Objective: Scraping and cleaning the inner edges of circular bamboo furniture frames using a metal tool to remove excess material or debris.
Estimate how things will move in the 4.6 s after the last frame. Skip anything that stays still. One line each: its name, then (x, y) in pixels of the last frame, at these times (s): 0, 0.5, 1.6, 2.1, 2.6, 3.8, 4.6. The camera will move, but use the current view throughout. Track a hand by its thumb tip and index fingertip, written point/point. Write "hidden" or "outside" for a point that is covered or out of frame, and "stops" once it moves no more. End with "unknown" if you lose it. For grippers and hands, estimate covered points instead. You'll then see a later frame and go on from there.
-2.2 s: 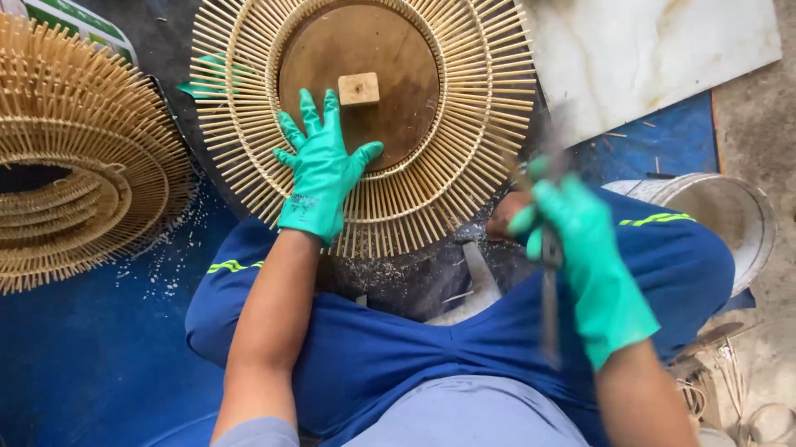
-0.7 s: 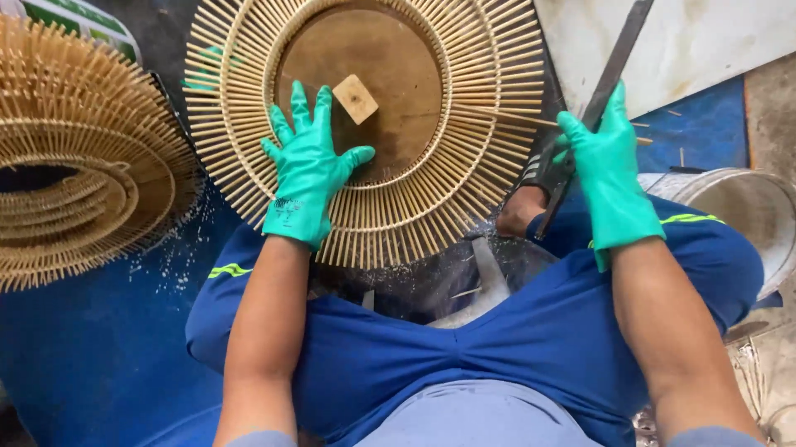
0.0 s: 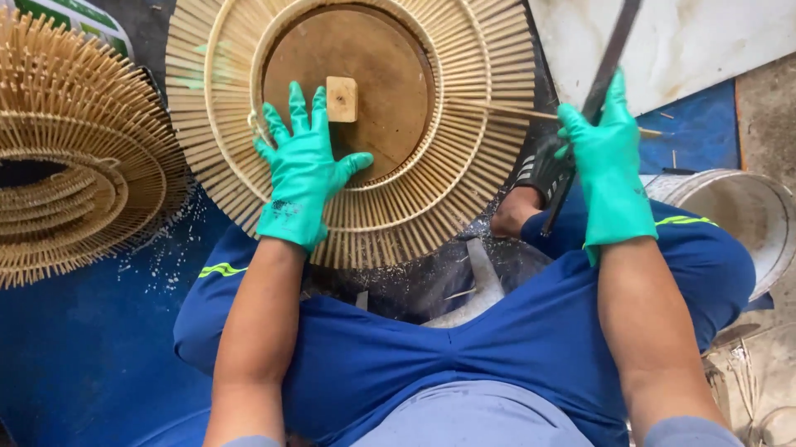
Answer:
circular bamboo spoke frame: (348, 94) (352, 96) (296, 106) (305, 108) (308, 100) (313, 75) (324, 87)
long dark metal file: (595, 106) (589, 110) (635, 202) (530, 271) (549, 289) (643, 54) (595, 69)
thin bamboo stick: (555, 118) (552, 123) (489, 168) (391, 217) (404, 221) (539, 101) (531, 112)
round wooden turntable with center block: (343, 98) (346, 99) (290, 106) (301, 98) (304, 88) (306, 69) (316, 73)
left hand: (366, 162)/(318, 88) (360, 168)/(319, 86) (401, 153)/(368, 106) (389, 155)/(375, 113) (392, 156)/(381, 118) (361, 166)/(301, 108) (359, 161)/(299, 96)
right hand: (564, 110)/(621, 64) (564, 115)/(610, 65) (510, 171)/(501, 150) (431, 225)/(422, 203) (441, 227)/(431, 214) (547, 104)/(552, 105) (538, 104)/(544, 108)

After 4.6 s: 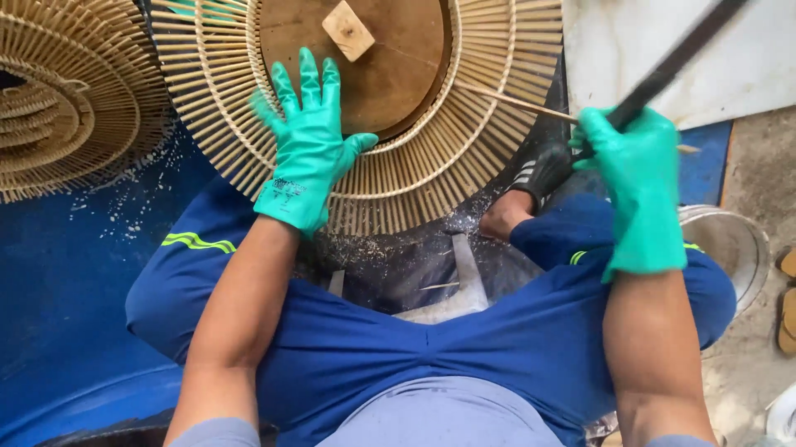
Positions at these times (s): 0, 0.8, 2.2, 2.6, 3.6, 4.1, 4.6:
circular bamboo spoke frame: (356, 52) (360, 44) (371, 46) (369, 57) (349, 37) (360, 38) (359, 38)
long dark metal file: (653, 84) (683, 190) (654, 67) (627, 66) (502, 233) (500, 245) (488, 238)
thin bamboo stick: (575, 119) (465, 166) (580, 90) (581, 101) (477, 229) (474, 235) (472, 235)
round wooden turntable with center block: (351, 35) (355, 35) (369, 46) (367, 55) (348, 33) (361, 36) (358, 36)
left hand: (379, 140)/(327, 58) (381, 133)/(326, 51) (371, 136)/(336, 46) (376, 134)/(339, 45) (379, 110)/(315, 35) (376, 119)/(329, 36) (377, 123)/(329, 35)
right hand: (585, 112)/(588, 117) (532, 136)/(522, 128) (607, 86)/(614, 81) (590, 89)/(604, 92) (492, 228)/(504, 199) (490, 230)/(492, 212) (483, 222)/(485, 193)

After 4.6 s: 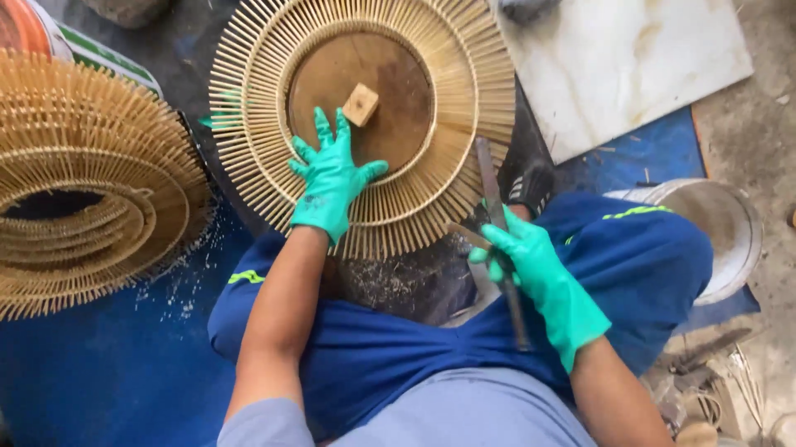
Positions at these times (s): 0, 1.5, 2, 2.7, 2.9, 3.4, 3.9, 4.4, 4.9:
circular bamboo spoke frame: (362, 107) (373, 102) (384, 107) (372, 104) (369, 101) (370, 97) (366, 114) stops
long dark metal file: (502, 246) (608, 103) (594, 117) (583, 91) (638, 108) (599, 206) (645, 92) (586, 91) (590, 90)
thin bamboo stick: (488, 246) (554, 130) (549, 142) (539, 126) (547, 122) (463, 178) (572, 112) (539, 123) (541, 123)
round wooden turntable with center block: (361, 106) (371, 104) (380, 108) (367, 103) (365, 98) (368, 95) (363, 114) stops
left hand: (387, 168)/(338, 110) (379, 169)/(341, 119) (374, 176)/(345, 115) (381, 167)/(332, 105) (376, 163)/(329, 103) (377, 160)/(330, 102) (368, 170)/(334, 109) (376, 168)/(332, 101) (376, 168)/(333, 107)
right hand: (493, 232)/(492, 208) (555, 130)/(630, 86) (552, 142)/(616, 100) (542, 124)/(584, 89) (558, 120)/(597, 93) (485, 176)/(485, 155) (556, 110)/(560, 99) (541, 116)/(546, 118) (543, 116)/(551, 118)

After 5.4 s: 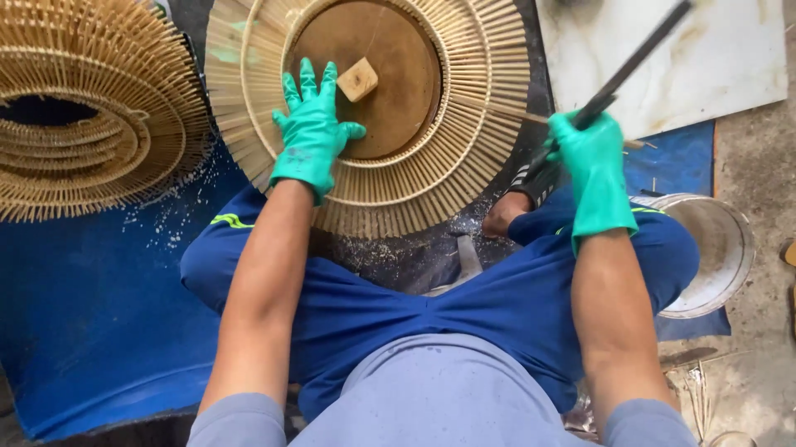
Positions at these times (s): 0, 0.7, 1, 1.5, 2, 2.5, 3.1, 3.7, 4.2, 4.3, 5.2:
circular bamboo spoke frame: (367, 81) (360, 73) (365, 74) (364, 69) (368, 71) (369, 73) (342, 68) (362, 86) (96, 15) (134, 8) (353, 46)
long dark metal file: (606, 94) (578, 96) (601, 88) (580, 89) (585, 88) (608, 88) outside (742, 282) outside (729, 142) (542, 57)
thin bamboo stick: (547, 120) (530, 129) (545, 116) (529, 120) (535, 118) (550, 117) outside (693, 257) stops
round wooden turntable with center block: (359, 81) (354, 68) (356, 69) (356, 57) (361, 58) (364, 62) (340, 62) (348, 56) stops
left hand: (366, 138)/(332, 62) (367, 134)/(327, 61) (360, 129)/(331, 65) (374, 128)/(327, 58) (378, 132)/(335, 61) (370, 136)/(338, 63) (388, 201)/(361, 138) (324, 207)/(354, 159) outside outside (238, 131)/(231, 123)
right hand: (553, 115)/(559, 119) (536, 123)/(541, 127) (548, 109)/(556, 113) (536, 116)/(542, 120) (545, 112)/(551, 117) (551, 112)/(560, 117) outside (722, 265)/(706, 266) outside (750, 82)/(709, 58) (516, 52)/(521, 63)

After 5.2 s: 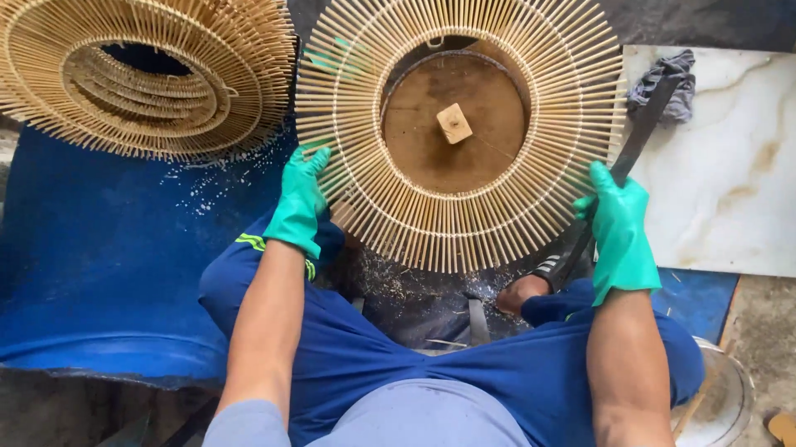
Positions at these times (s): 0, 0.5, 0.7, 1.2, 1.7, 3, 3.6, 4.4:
circular bamboo spoke frame: (456, 115) (453, 122) (453, 125) (459, 121) (458, 134) (454, 126) (454, 122) (462, 131)
long dark metal file: (617, 176) (615, 175) (612, 180) (600, 184) (553, 177) (560, 253) (578, 287) (545, 249)
left hand: (327, 152)/(321, 142) (323, 145)/(322, 136) (327, 156)/(324, 149) (333, 155)/(309, 145) (429, 171)/(401, 94) (404, 178)/(397, 130) (477, 182)/(433, 130) (472, 204)/(440, 137)
right hand: (597, 166)/(595, 174) (593, 168)/(588, 175) (588, 174)/(585, 182) (582, 178)/(580, 184) (550, 182)/(576, 144) (559, 223)/(561, 201) (588, 257)/(579, 240) (565, 198)/(576, 187)

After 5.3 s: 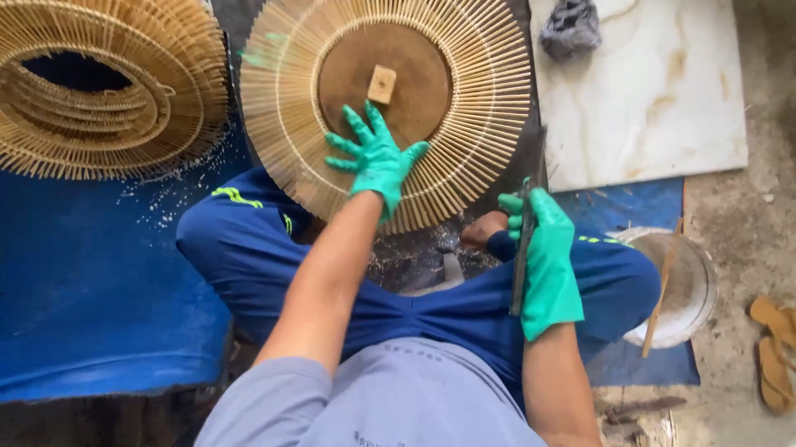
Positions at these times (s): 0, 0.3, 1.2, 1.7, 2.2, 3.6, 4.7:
circular bamboo spoke frame: (386, 88) (386, 90) (379, 86) (382, 86) (387, 90) (386, 81) (387, 68)
long dark metal file: (529, 220) (523, 226) (510, 223) (521, 219) (527, 215) (517, 209) (518, 203)
round wooden turntable with center block: (383, 86) (382, 86) (376, 84) (381, 84) (385, 91) (384, 79) (383, 65)
left hand: (429, 145)/(364, 102) (407, 155)/(368, 110) (432, 147)/(369, 107) (430, 147)/(370, 103) (429, 153)/(373, 103) (445, 133)/(454, 53) (447, 123)/(455, 46)
right hand: (538, 190)/(518, 191) (535, 197)/(517, 201) (529, 194)/(516, 189) (525, 196)/(515, 194) (532, 186)/(524, 184) (523, 184)/(515, 180) (516, 175)/(509, 172)

